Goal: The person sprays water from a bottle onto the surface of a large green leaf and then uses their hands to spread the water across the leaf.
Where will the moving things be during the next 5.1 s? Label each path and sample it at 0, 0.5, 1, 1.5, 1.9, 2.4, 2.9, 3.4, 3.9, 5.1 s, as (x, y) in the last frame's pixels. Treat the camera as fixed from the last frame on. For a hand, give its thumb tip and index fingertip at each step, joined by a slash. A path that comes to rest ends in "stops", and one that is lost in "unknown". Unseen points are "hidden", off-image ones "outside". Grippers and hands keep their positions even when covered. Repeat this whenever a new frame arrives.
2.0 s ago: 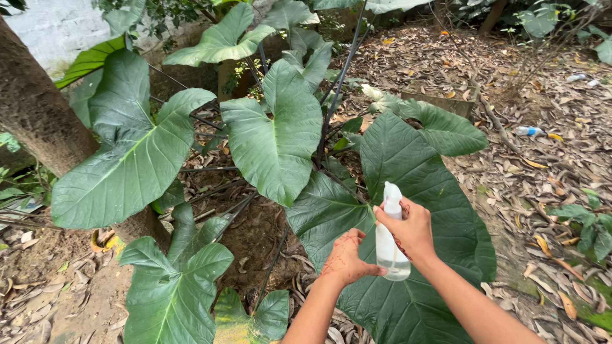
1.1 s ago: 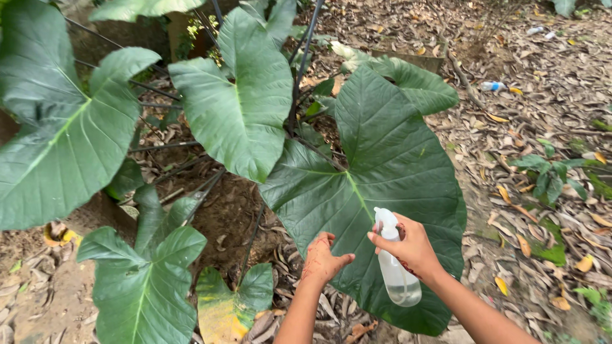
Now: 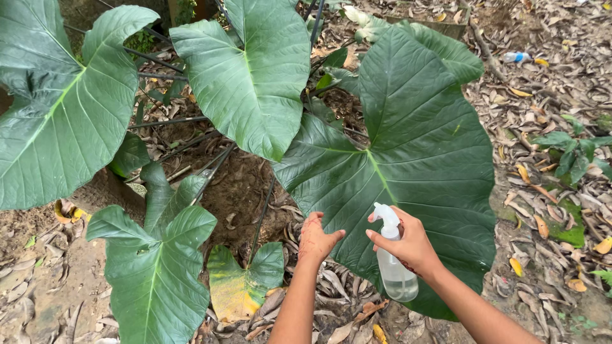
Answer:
clear spray bottle with white trigger: (394, 257) (398, 251) (388, 254) (373, 269) (368, 276) (367, 290) (368, 261) (378, 269) (376, 276) (343, 289)
large dark green elephant-ear leaf: (389, 191) (389, 191) (336, 206) (342, 251) (343, 260) (338, 271) (341, 285) (337, 293) (335, 282) (358, 258)
left hand: (342, 233)/(320, 214) (317, 248)/(283, 240) (312, 224)/(286, 231) (342, 272)/(333, 262) (343, 277)/(335, 269) (341, 274)/(331, 271) (331, 291)/(320, 276) (293, 291)/(291, 265) (290, 262)/(265, 242) (305, 240)/(283, 218)
right hand: (369, 235)/(372, 221) (376, 230)/(379, 213) (371, 235)/(375, 221) (355, 250)/(357, 237) (351, 258)/(352, 248) (349, 271)/(351, 260) (349, 243)/(353, 214) (360, 249)/(365, 221) (358, 257)/(361, 228) (330, 280)/(333, 273)

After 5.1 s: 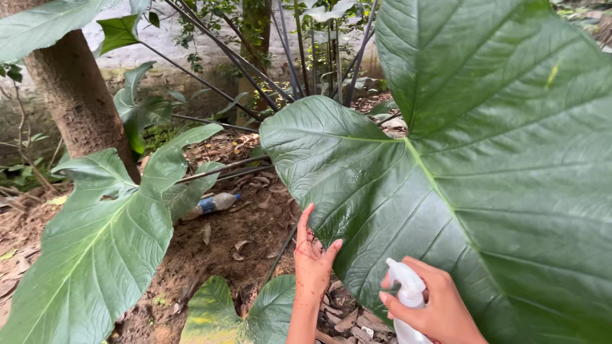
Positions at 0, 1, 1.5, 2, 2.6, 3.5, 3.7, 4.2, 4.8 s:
clear spray bottle with white trigger: (411, 317) (409, 312) (433, 303) (462, 291) (457, 298) (444, 327) (441, 325) (428, 326) (429, 324)
large dark green elephant-ear leaf: (446, 201) (446, 205) (441, 195) (442, 191) (442, 190) (450, 187) (453, 183) stops
left hand: (341, 246)/(310, 206) (347, 258)/(314, 207) (339, 246)/(314, 206) (344, 247)/(322, 205) (343, 245)/(321, 204) (348, 241)/(326, 209) (350, 241)/(337, 215) (352, 248)/(331, 208) (354, 249)/(329, 206)
right hand: (385, 297)/(390, 285) (382, 302)/(389, 294) (408, 282)/(413, 273) (438, 265)/(442, 257) (432, 272)/(440, 267) (417, 308)/(422, 296) (416, 309)/(419, 293) (405, 320)/(414, 307) (405, 315)/(411, 302)

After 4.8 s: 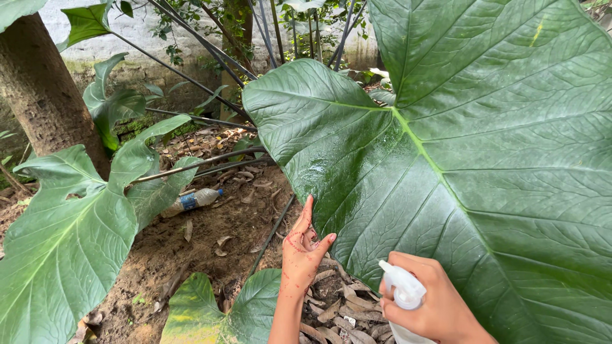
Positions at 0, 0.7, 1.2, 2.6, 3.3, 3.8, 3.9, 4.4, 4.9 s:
clear spray bottle with white trigger: (406, 311) (432, 297) (444, 293) (502, 280) (470, 309) (457, 312) (455, 311) (466, 304) (459, 301)
large dark green elephant-ear leaf: (434, 167) (435, 166) (433, 162) (434, 160) (424, 176) (415, 178) (416, 178) (405, 172) (405, 169)
left hand: (335, 240)/(310, 197) (335, 238)/(310, 196) (334, 236)/(309, 194) (337, 233)/(314, 192) (339, 231)/(312, 197) (341, 241)/(317, 211) (347, 247)/(317, 207) (342, 247)/(314, 202) (342, 243)/(303, 198)
right hand: (383, 302)/(389, 289) (410, 276)/(409, 265) (423, 265)/(425, 255) (473, 253)/(472, 231) (441, 279)/(431, 237) (427, 286)/(415, 238) (424, 285)/(415, 237) (435, 276)/(423, 235) (429, 278)/(432, 265)

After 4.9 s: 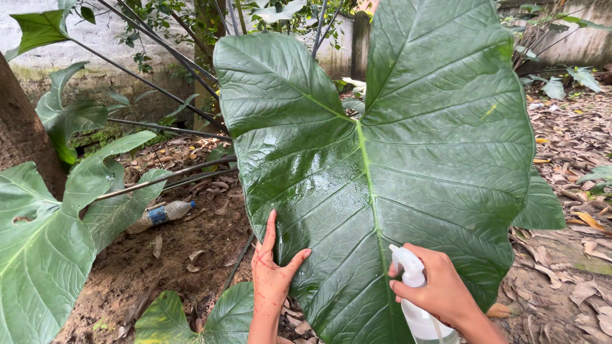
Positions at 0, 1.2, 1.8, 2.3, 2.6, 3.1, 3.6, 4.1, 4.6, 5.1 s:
clear spray bottle with white trigger: (421, 306) (410, 307) (394, 311) (385, 315) (376, 321) (371, 328) (385, 335) (387, 334) (398, 342) (412, 331)
left hand: (311, 254)/(270, 210) (309, 252)/(262, 208) (311, 253)/(265, 208) (309, 252)/(251, 208) (308, 252)/(234, 216) (310, 254)/(237, 215) (311, 255)/(287, 215) (310, 255)/(294, 223) stops
right hand: (393, 284)/(396, 272) (386, 286)/(386, 273) (369, 291)/(377, 285) (361, 299)/(367, 293) (353, 310)/(361, 300) (347, 320)/(353, 309) (359, 324)/(363, 310) (365, 329)/(369, 316) (371, 335)/(372, 319) (379, 316)/(382, 304)

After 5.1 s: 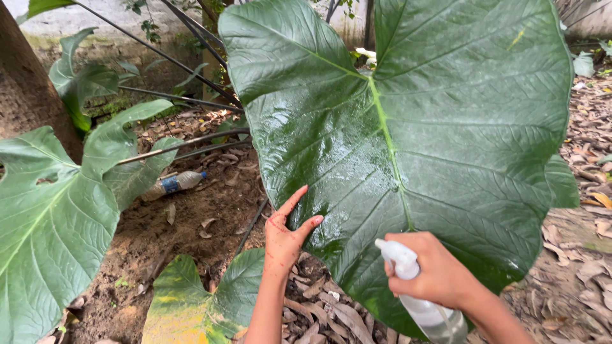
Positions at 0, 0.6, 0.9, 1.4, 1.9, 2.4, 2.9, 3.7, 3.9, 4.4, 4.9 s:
clear spray bottle with white trigger: (422, 296) (434, 286) (438, 278) (446, 264) (416, 285) (400, 291) (378, 294) (393, 286) (404, 279) (418, 286) (420, 305)
left hand: (322, 220)/(307, 187) (323, 218)/(308, 186) (323, 217)/(307, 185) (324, 218)/(308, 186) (325, 219)/(302, 178) (326, 220)/(295, 175) (327, 218)/(251, 180) (325, 218)/(259, 173) stops
right hand: (388, 281)/(393, 270) (401, 266)/(403, 252) (408, 258)/(404, 242) (423, 237)/(425, 226) (387, 264)/(385, 249) (374, 270)/(375, 257) (351, 274)/(353, 261) (367, 265)/(369, 251) (380, 253)/(383, 241) (392, 260)/(395, 251) (391, 282)/(396, 272)

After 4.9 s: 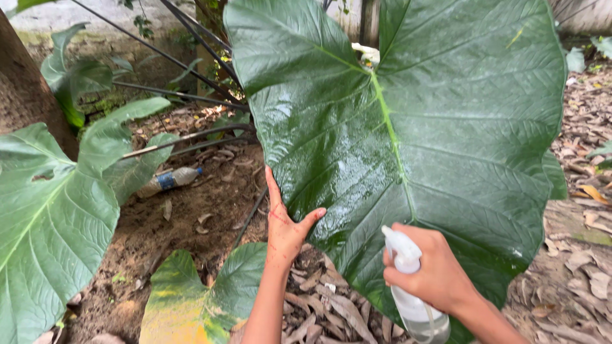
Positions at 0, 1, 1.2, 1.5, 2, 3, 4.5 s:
clear spray bottle with white trigger: (417, 291) (418, 271) (422, 266) (426, 255) (413, 258) (393, 239) (398, 263)
large dark green elephant-ear leaf: (395, 143) (392, 141) (393, 140) (395, 144) (395, 154) (393, 156) (389, 165)
left hand: (325, 211)/(262, 164) (324, 211)/(262, 164) (324, 212)/(263, 163) (327, 222)/(268, 167) (323, 224)/(268, 184) (321, 224)/(291, 182) (311, 227)/(282, 180)
right hand: (389, 269)/(394, 260) (393, 246)/(397, 238) (397, 239)/(398, 226) (398, 226)/(394, 172) (392, 235)/(392, 192) (380, 234)/(383, 211) (380, 240)/(382, 225)

